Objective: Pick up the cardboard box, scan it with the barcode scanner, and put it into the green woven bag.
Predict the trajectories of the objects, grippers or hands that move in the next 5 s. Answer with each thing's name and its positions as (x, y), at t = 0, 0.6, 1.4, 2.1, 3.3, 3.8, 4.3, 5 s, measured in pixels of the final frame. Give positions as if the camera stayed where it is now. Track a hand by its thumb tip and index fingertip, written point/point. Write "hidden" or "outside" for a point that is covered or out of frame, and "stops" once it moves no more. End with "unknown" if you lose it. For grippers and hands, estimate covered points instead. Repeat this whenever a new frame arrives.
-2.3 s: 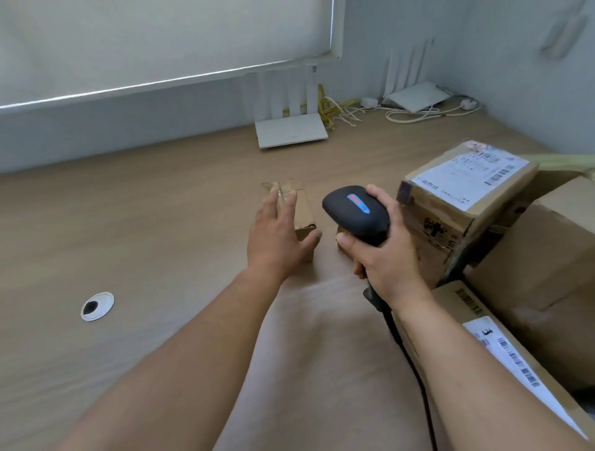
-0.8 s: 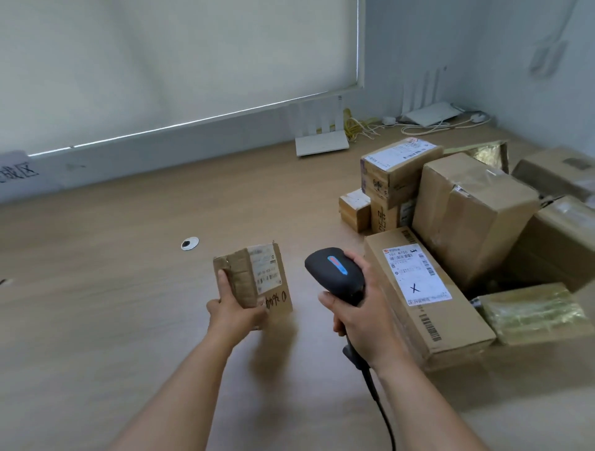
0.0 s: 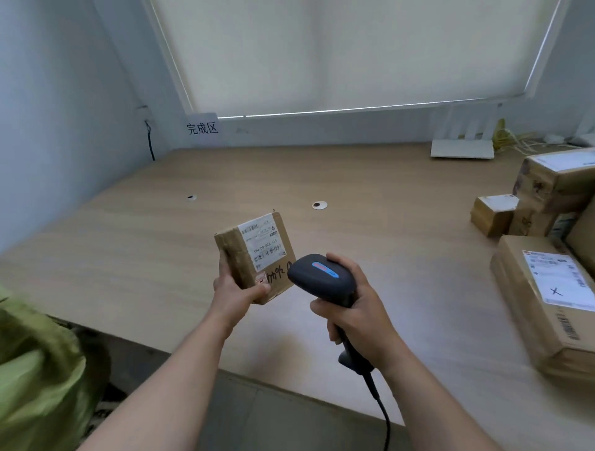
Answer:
black barcode scanner: (328, 284) (241, 291) (247, 280) (242, 274) outside outside outside (160, 276)
small cardboard box with handwritten numbers: (257, 257) (177, 263) (191, 258) (192, 264) outside outside outside hidden
left hand: (269, 286)/(232, 241) (195, 291)/(160, 248) (204, 287)/(171, 242) (203, 293)/(171, 245) outside outside outside (134, 294)/(103, 259)
right hand: (314, 308)/(323, 257) (224, 313)/(234, 265) (231, 304)/(243, 255) (226, 300)/(237, 249) outside outside outside (151, 301)/(152, 246)

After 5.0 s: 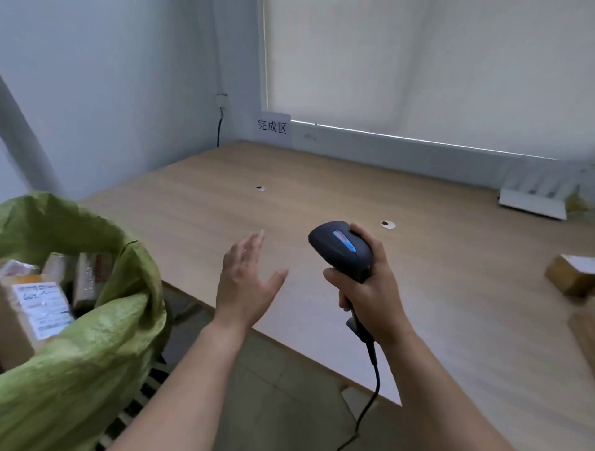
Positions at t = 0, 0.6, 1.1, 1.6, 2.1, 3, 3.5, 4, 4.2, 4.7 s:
black barcode scanner: (344, 256) outside outside outside outside outside outside outside outside outside
long cardboard box with X on its label: outside outside outside outside outside (572, 371) (550, 308) (487, 281) (470, 280) (478, 294)
left hand: (284, 265)/(259, 227) (545, 337)/(521, 284) outside outside outside outside/(572, 346) (586, 331)/(530, 289) (502, 317)/(483, 272) (486, 314)/(457, 268) (498, 329)/(455, 280)
right hand: (327, 275)/(345, 227) outside outside outside outside outside outside outside outside outside

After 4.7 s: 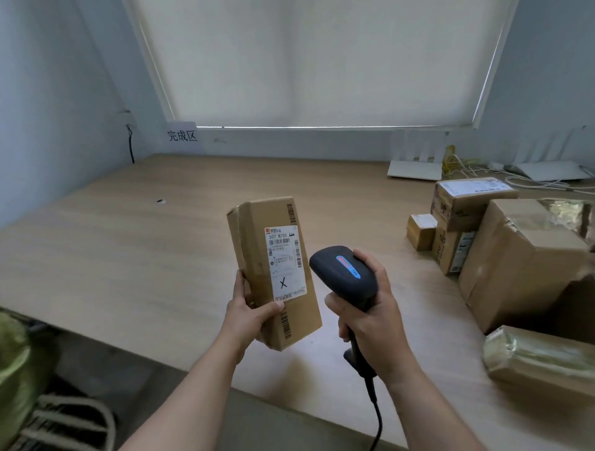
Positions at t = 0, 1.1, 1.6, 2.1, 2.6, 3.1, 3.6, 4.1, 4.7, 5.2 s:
black barcode scanner: (347, 281) outside outside outside outside outside outside outside (225, 316) (378, 296)
long cardboard box with X on its label: (274, 272) outside outside outside outside outside outside hidden hidden hidden
left hand: (281, 300)/(249, 263) outside outside outside outside outside outside (3, 283)/outside (205, 299)/(202, 253) (325, 279)/(322, 235)
right hand: (326, 301)/(348, 253) outside outside outside outside outside outside outside (209, 326)/(234, 283) (354, 302)/(397, 265)

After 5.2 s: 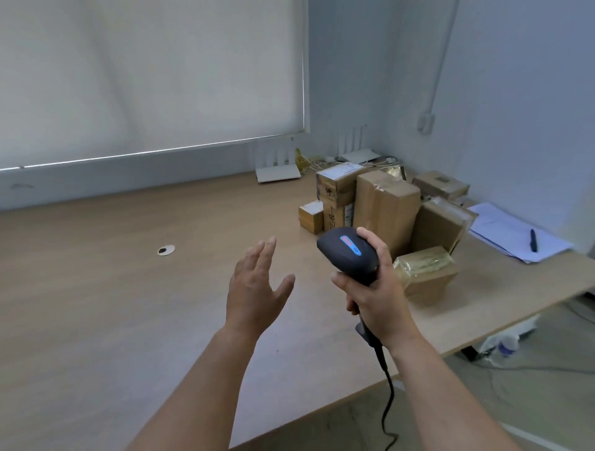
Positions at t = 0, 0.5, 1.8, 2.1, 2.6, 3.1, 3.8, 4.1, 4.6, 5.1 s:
black barcode scanner: (351, 260) (411, 205) (449, 211) (411, 219) (312, 259) (289, 281) (300, 281) (303, 281) (293, 267) (197, 323)
large taped cardboard box: (386, 209) (386, 209) (336, 252) (315, 265) (221, 292) (220, 299) (220, 297) (222, 296) (208, 308) (72, 392)
left hand: (290, 274)/(270, 236) (364, 209)/(351, 180) (363, 217)/(324, 214) (333, 251)/(301, 240) (209, 303)/(154, 271) (203, 301)/(141, 271) (203, 303)/(143, 273) (206, 300)/(145, 272) (195, 321)/(120, 306) (62, 436)/outside
right hand: (333, 275)/(355, 230) (395, 216)/(416, 182) (438, 221)/(449, 192) (398, 231)/(411, 196) (301, 278)/(308, 235) (279, 301)/(283, 259) (288, 300)/(290, 260) (292, 300)/(295, 259) (284, 289)/(287, 242) (190, 355)/(183, 295)

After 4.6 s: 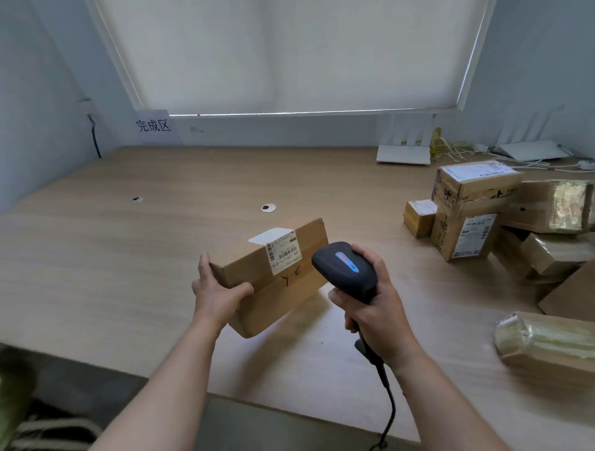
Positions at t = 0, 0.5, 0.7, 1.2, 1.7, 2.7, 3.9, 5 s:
black barcode scanner: (348, 276) (232, 295) (136, 320) outside outside outside (278, 316) outside
large taped cardboard box: (271, 276) (149, 303) (43, 333) outside outside outside hidden hidden
left hand: (249, 286)/(203, 249) (134, 330)/(44, 315) (28, 367)/outside outside outside outside (222, 301)/(201, 259) (565, 361)/(557, 302)
right hand: (330, 295)/(349, 247) (221, 318)/(226, 266) (123, 352)/(126, 287) outside outside outside (259, 335)/(279, 282) outside

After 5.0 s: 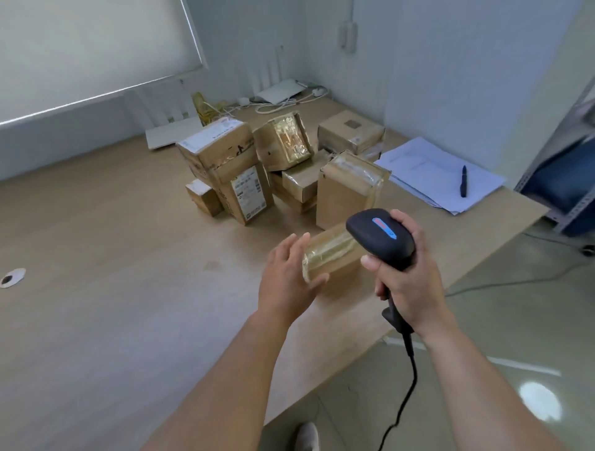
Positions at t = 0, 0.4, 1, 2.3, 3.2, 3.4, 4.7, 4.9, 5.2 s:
black barcode scanner: (384, 244) (367, 242) (322, 247) (313, 247) (275, 342) (230, 371) hidden hidden hidden
small cardboard box with shiny yellow tape: (331, 253) (330, 251) (270, 263) (234, 243) (177, 308) (136, 336) hidden hidden hidden
left hand: (325, 272)/(304, 228) (322, 275)/(315, 236) (247, 267)/(247, 243) (242, 272)/(205, 237) (198, 339)/(127, 301) (162, 370)/(78, 334) unknown
right hand: (365, 260)/(387, 212) (350, 255)/(370, 215) (306, 262)/(324, 218) (298, 266)/(310, 219) (260, 372)/(262, 308) (214, 402)/(214, 333) unknown

